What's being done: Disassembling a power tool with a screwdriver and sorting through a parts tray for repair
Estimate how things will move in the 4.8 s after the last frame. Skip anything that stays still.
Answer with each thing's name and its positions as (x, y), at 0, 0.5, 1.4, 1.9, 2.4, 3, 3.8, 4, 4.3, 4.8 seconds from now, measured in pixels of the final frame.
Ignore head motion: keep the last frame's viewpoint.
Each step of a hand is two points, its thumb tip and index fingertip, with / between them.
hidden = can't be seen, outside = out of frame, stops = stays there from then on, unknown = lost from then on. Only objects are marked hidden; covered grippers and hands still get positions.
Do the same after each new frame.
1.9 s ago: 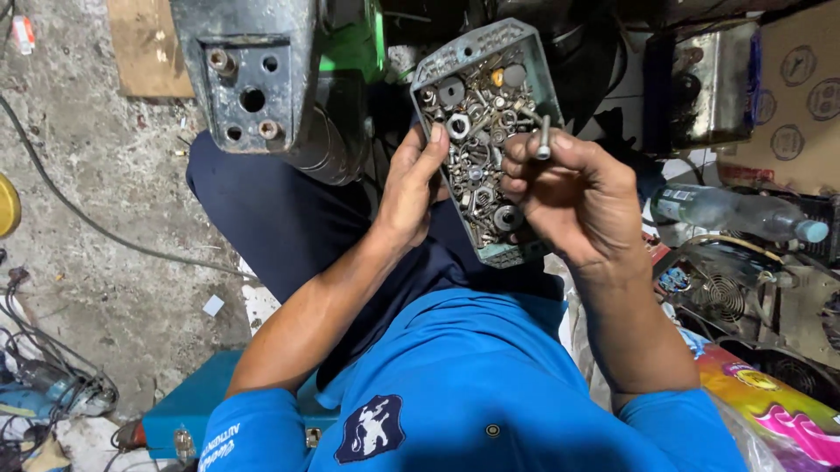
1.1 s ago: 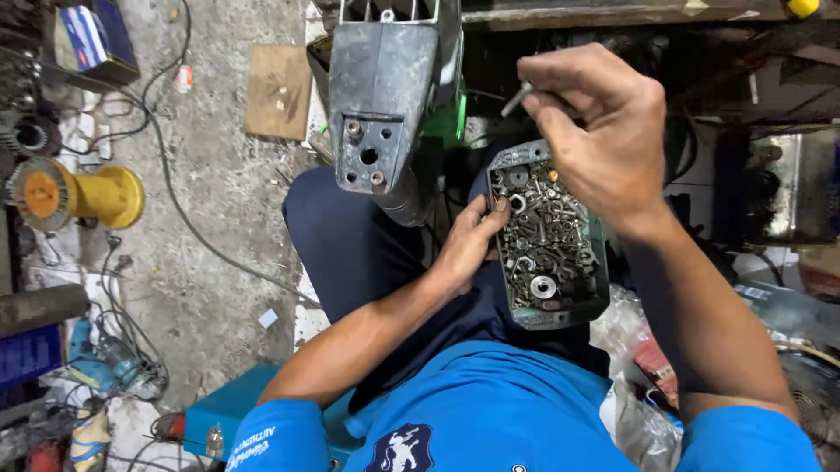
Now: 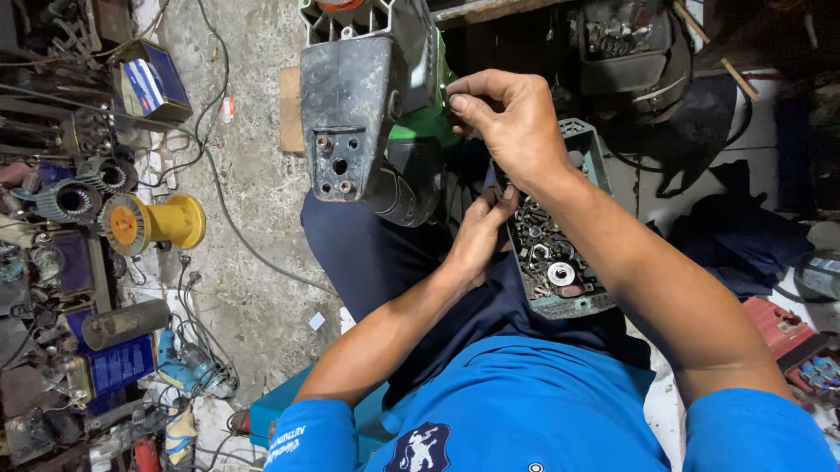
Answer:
gray-green plastic tray of nuts and bolts: (556, 236) (559, 234) (557, 233) (558, 232) (559, 233) (557, 240) (559, 215) stops
silver socket-head bolt: (448, 94) (443, 94) (446, 97) (446, 97) (446, 98) (467, 102) hidden hidden hidden hidden
left hand: (510, 192)/(523, 198) (513, 192)/(524, 195) (513, 190)/(524, 197) (514, 189)/(524, 201) (515, 192)/(525, 195) (514, 197)/(525, 202) (517, 233)/(532, 200) (520, 237)/(534, 197) stops
right hand: (456, 105)/(449, 92) (456, 107)/(447, 93) (458, 108)/(449, 93) (457, 109)/(449, 91) (455, 109)/(450, 92) (475, 122)/(474, 107) (634, 217)/(618, 189) (588, 221)/(560, 190) (585, 226)/(576, 212) (574, 263)/(560, 241)

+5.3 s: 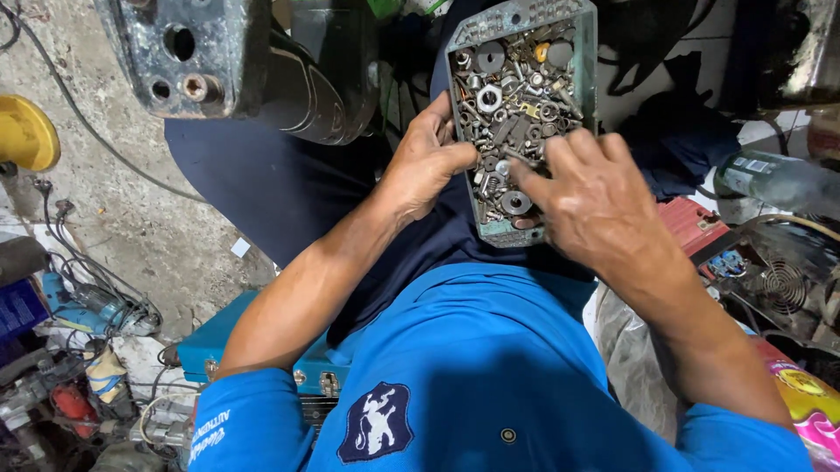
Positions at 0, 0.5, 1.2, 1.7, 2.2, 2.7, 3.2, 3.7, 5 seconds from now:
gray-green plastic tray of nuts and bolts: (522, 121) (523, 121) (525, 119) (527, 125) (526, 130) (530, 130) (527, 116) (539, 52) hidden
silver bolt: hidden hidden hidden hidden (609, 90) (655, 96) hidden hidden hidden
left hand: (469, 158)/(489, 100) (470, 157)/(490, 99) (473, 160)/(493, 103) (478, 163)/(492, 102) (476, 163)/(493, 104) (476, 152)/(492, 114) (488, 146)/(485, 110) (492, 151)/(476, 109) (410, 183)/(285, 160)
right hand: (538, 188)/(515, 158) (597, 147)/(578, 88) (548, 173)/(523, 153) (554, 193)/(531, 168) (600, 115)/(632, 80) (665, 127)/(659, 96) (593, 171)/(582, 187) (575, 95)/(561, 125) (560, 58)/(554, 49)

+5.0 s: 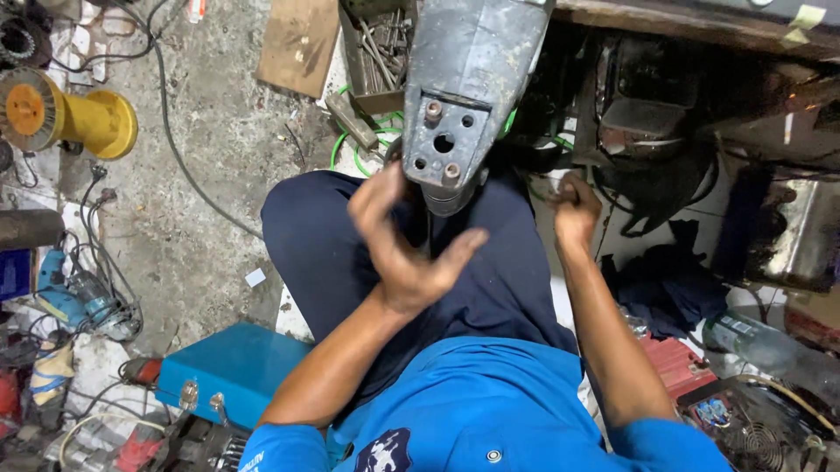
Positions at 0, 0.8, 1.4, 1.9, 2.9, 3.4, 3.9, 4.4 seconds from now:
gray and green power tool: (470, 81) (470, 81) (442, 119) (414, 116) (441, 121) (459, 127) (441, 132) (424, 134)
left hand: (486, 235)/(406, 192) (407, 179)/(400, 123) (391, 128)/(460, 119) (406, 276)/(419, 236) (462, 120)/(455, 98) (448, 112)/(451, 101) (441, 113)/(444, 97) (467, 105)/(456, 86)
right hand: (567, 183)/(563, 176) (403, 213)/(467, 156) (375, 190)/(434, 145) (437, 253)/(434, 260) (452, 218)/(512, 144) (448, 179)/(495, 121) (431, 179)/(473, 125) (423, 188)/(468, 128)

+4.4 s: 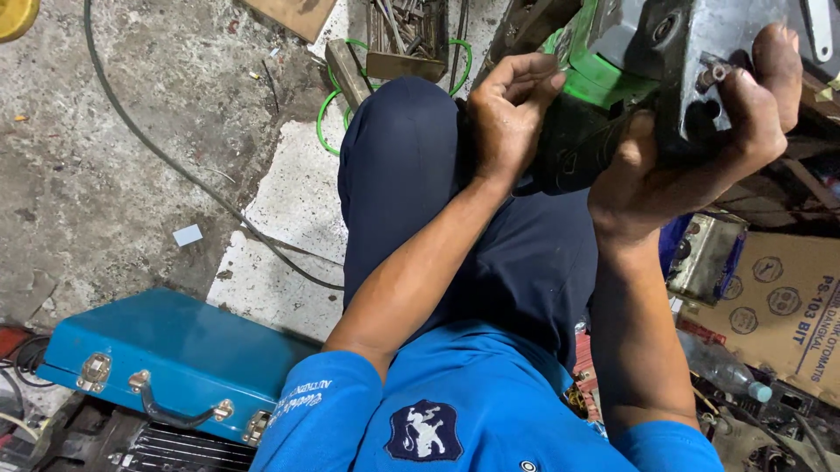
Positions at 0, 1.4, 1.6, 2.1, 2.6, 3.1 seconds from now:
gray and green power tool: (654, 76) (645, 80) (644, 78) (634, 84) (631, 81) (652, 84)
left hand: (562, 83)/(551, 63) (567, 82)/(552, 54) (565, 78)/(553, 55) (555, 87)/(547, 61) (543, 88)/(540, 65) (505, 98)/(498, 70)
right hand: (638, 127)/(722, 75) (621, 137)/(708, 81) (624, 130)/(713, 79) (616, 129)/(706, 86) (613, 126)/(704, 72) (612, 170)/(690, 121)

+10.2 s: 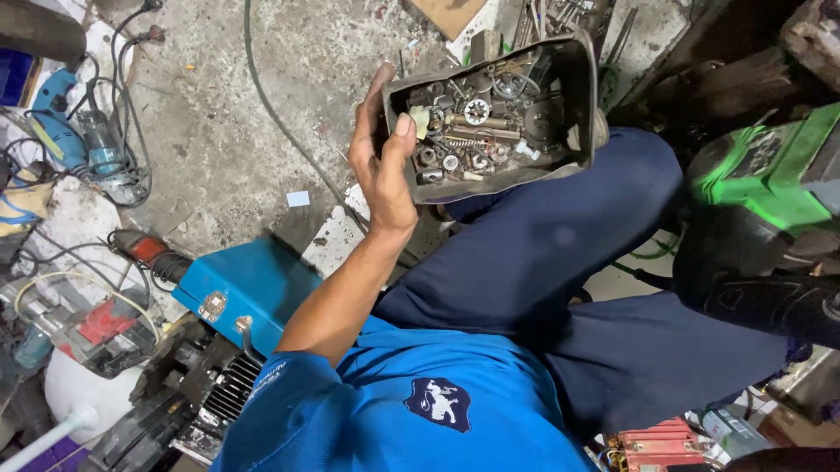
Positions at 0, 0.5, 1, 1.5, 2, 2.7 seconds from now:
dented metal tin of spare parts: (491, 118) (517, 138) (518, 140) (513, 140) (512, 134) (513, 131)
left hand: (405, 124)/(389, 70) (431, 142)/(407, 71) (435, 140)/(410, 65) (431, 137)/(409, 65) (429, 134)/(404, 59) (430, 132)/(404, 52)
right hand: (790, 387)/(791, 343) (519, 220)/(555, 139) (515, 201)/(515, 156) (517, 241)/(512, 186) (556, 234)/(546, 177) (526, 243)/(511, 175)

